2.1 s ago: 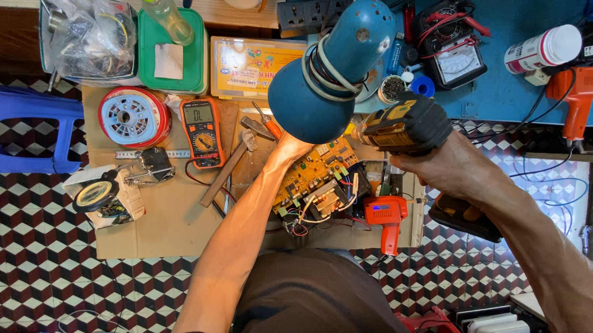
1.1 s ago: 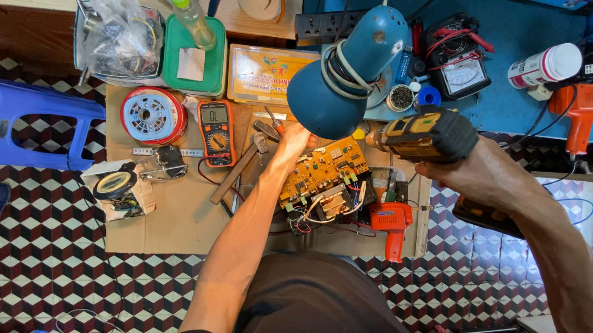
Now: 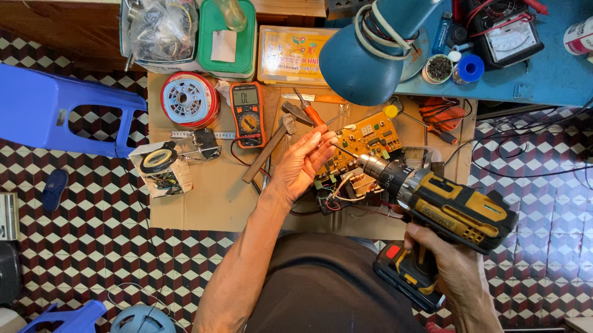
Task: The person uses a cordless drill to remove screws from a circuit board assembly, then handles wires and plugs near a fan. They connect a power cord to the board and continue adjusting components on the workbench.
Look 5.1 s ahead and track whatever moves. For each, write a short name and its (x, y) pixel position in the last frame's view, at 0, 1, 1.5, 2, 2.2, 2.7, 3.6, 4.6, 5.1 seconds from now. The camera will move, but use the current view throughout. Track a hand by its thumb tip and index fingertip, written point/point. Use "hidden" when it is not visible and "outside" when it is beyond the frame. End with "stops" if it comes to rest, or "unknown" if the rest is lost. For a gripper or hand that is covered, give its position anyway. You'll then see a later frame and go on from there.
yellow and black cordless drill: (445, 209) (427, 263) (475, 242) (485, 206) (486, 204) (488, 145) (462, 135) (459, 136) (454, 137)
left hand: (314, 137)/(323, 129) (342, 156)/(352, 158) (385, 153)/(388, 148) (311, 153)/(315, 147) (316, 160)/(320, 154) (319, 163)/(322, 155) (317, 160)/(322, 154) (316, 157)/(318, 149) (317, 158)/(319, 149)
right hand: (413, 228)/(411, 215) (417, 263)/(418, 254) (442, 243)/(443, 235) (454, 219)/(453, 215) (455, 218)/(455, 214) (460, 176)/(466, 166) (443, 170)/(458, 163) (462, 169)/(472, 154) (463, 175)/(468, 147)

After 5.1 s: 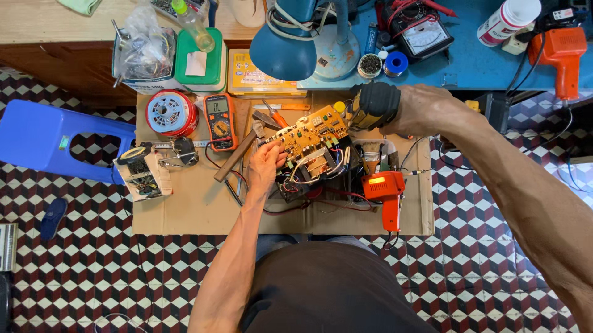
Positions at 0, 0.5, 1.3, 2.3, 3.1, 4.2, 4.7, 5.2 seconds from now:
yellow and black cordless drill: (373, 105) (365, 108) (332, 261) (332, 265) (269, 250) (278, 207) (272, 171) (276, 170)
left hand: (276, 147)/(279, 141) (277, 147)/(282, 142) (261, 172)/(270, 173) (257, 173)/(270, 173) (263, 180)/(273, 181) (265, 177)/(270, 180) (271, 169)/(280, 171) (274, 170)/(282, 173)
right hand: (385, 136)/(389, 114) (377, 135)/(387, 115) (304, 268)/(313, 259) (305, 276)/(314, 263) (263, 256)/(275, 231) (269, 226)/(284, 193) (259, 192)/(279, 186) (263, 193)/(281, 178)

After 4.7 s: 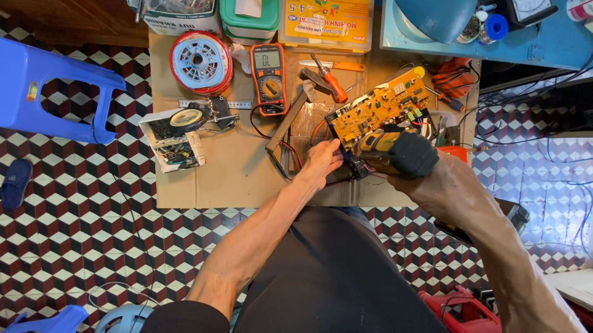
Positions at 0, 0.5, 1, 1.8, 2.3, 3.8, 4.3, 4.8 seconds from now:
yellow and black cordless drill: (398, 153) (401, 152) (403, 152) (428, 200) outside (516, 237) (499, 172) (468, 134)
circuit board assembly on black base: (380, 118) (379, 117) (380, 118) (340, 165) (346, 172) (358, 175) (360, 176) (365, 175)
left hand: (336, 140)/(338, 142) (336, 141)/(339, 144) (336, 142)/(340, 145) (324, 116)/(325, 119) (341, 144)/(329, 143) (328, 147)/(330, 157) (324, 151)/(323, 161) (329, 152)/(327, 163)
right hand: (388, 178)/(400, 169) (389, 178)/(399, 160) (389, 177)/(401, 161) (422, 224)/(429, 191) (543, 226)/(551, 214) (498, 232)/(496, 224) (485, 175)/(477, 170) (454, 152)/(453, 149)

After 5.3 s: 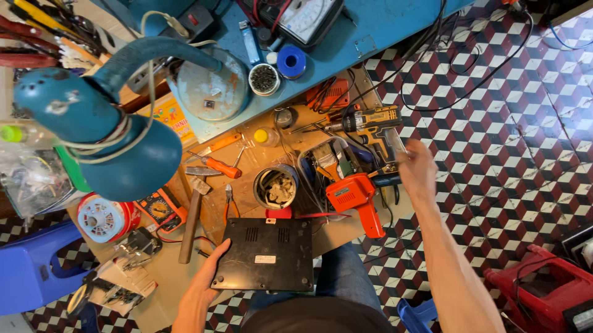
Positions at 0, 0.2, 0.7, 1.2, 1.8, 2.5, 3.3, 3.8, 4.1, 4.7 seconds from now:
circuit board assembly on black base: (265, 254) (265, 252) (258, 249) (252, 249) (252, 251) (263, 196) (273, 181) (275, 179) (275, 178) (278, 182)
left hand: (227, 242)/(238, 246) (226, 240)/(239, 243) (211, 236)/(225, 235) (207, 250)/(218, 231) (201, 265)/(214, 240) (223, 209)/(209, 181) (194, 202)/(230, 190) (219, 210)/(241, 202) (221, 216)/(237, 206) (226, 218)/(219, 203)
right hand: (393, 158)/(402, 147) (352, 256)/(350, 231) (307, 278)/(287, 252) (307, 276)/(287, 249) (303, 274)/(287, 247) (294, 190)/(311, 172) (332, 173)/(324, 173) (321, 219)/(319, 214) (326, 214)/(326, 209) (337, 194)/(338, 180)

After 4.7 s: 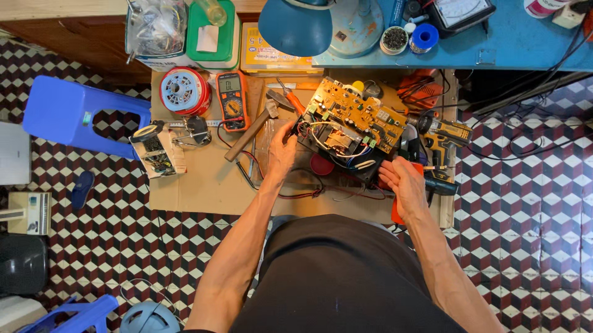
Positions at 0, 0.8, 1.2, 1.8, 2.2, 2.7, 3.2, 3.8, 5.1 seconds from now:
circuit board assembly on black base: (352, 130) (350, 129) (348, 125) (346, 124) (348, 127) (329, 135) (325, 136) (318, 144) (331, 153)
left hand: (295, 136)/(294, 122) (297, 130)/(297, 120) (294, 133)/(294, 122) (319, 81)/(332, 92) (319, 93)/(328, 102) (290, 135)/(301, 135) (309, 95)/(308, 101) (291, 147)/(299, 151) (286, 126)/(299, 136)
right hand: (398, 161)/(398, 156) (386, 165)/(388, 160) (372, 181)/(379, 177) (360, 171)/(352, 166) (369, 160)/(364, 151) (369, 140)/(367, 140) (352, 157)/(352, 153) (336, 130)/(347, 120) (390, 137)/(385, 141)

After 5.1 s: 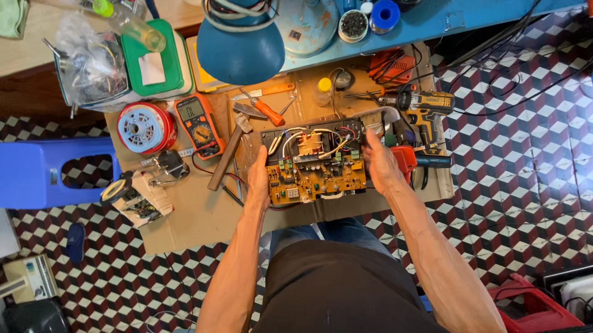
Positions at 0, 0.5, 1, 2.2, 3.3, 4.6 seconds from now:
left hand: (262, 148)/(279, 152) (260, 149)/(270, 151) (354, 146)/(345, 136) (342, 153)/(340, 146) (344, 155)/(341, 146) (347, 155)/(343, 142)
right hand: (372, 133)/(368, 134) (352, 140)/(352, 139) (367, 127)/(363, 129) (360, 138)/(353, 137) (357, 136)/(356, 143) (362, 137)/(358, 141)

